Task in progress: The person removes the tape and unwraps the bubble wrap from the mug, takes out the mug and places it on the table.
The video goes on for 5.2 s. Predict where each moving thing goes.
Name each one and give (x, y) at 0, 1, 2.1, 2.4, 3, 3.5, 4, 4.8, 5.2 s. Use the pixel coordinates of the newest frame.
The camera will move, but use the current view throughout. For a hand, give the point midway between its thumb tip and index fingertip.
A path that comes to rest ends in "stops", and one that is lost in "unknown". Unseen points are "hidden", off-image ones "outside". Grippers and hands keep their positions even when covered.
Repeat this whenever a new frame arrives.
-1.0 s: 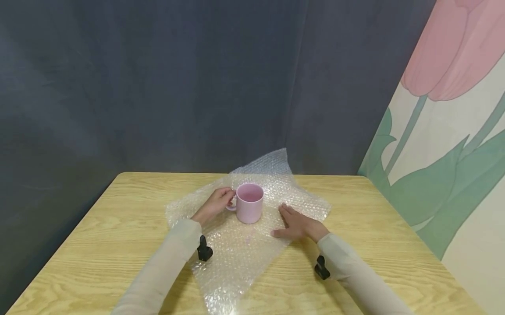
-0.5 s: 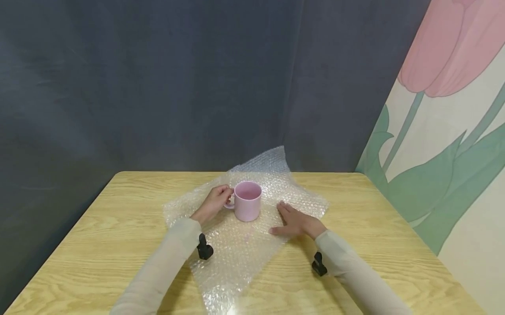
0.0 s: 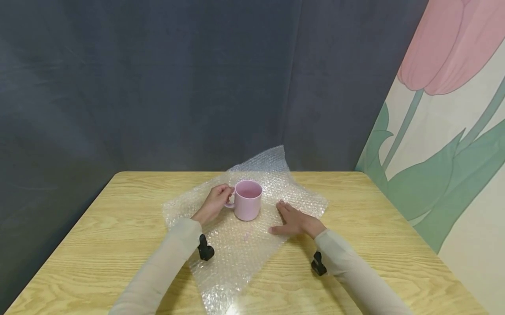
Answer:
pink mug: (248, 200) (243, 197) (236, 193) (234, 192) (227, 187) (214, 183) (193, 178) (166, 175) (153, 177)
left hand: (236, 192) (232, 188) (223, 185) (221, 184) (212, 180) (199, 177) (177, 173) (148, 173) (137, 175)

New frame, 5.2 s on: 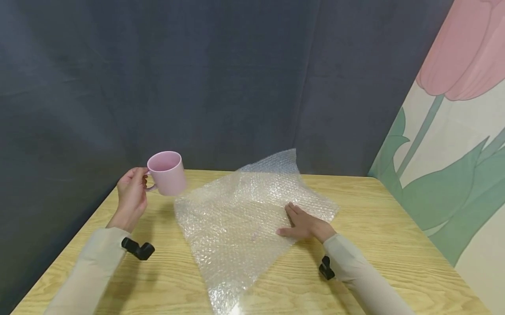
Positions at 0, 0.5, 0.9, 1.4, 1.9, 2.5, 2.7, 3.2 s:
pink mug: (167, 173) (162, 180) (162, 183) (164, 187) stops
left hand: (152, 171) (147, 180) (149, 183) (151, 187) (153, 190) (155, 189) stops

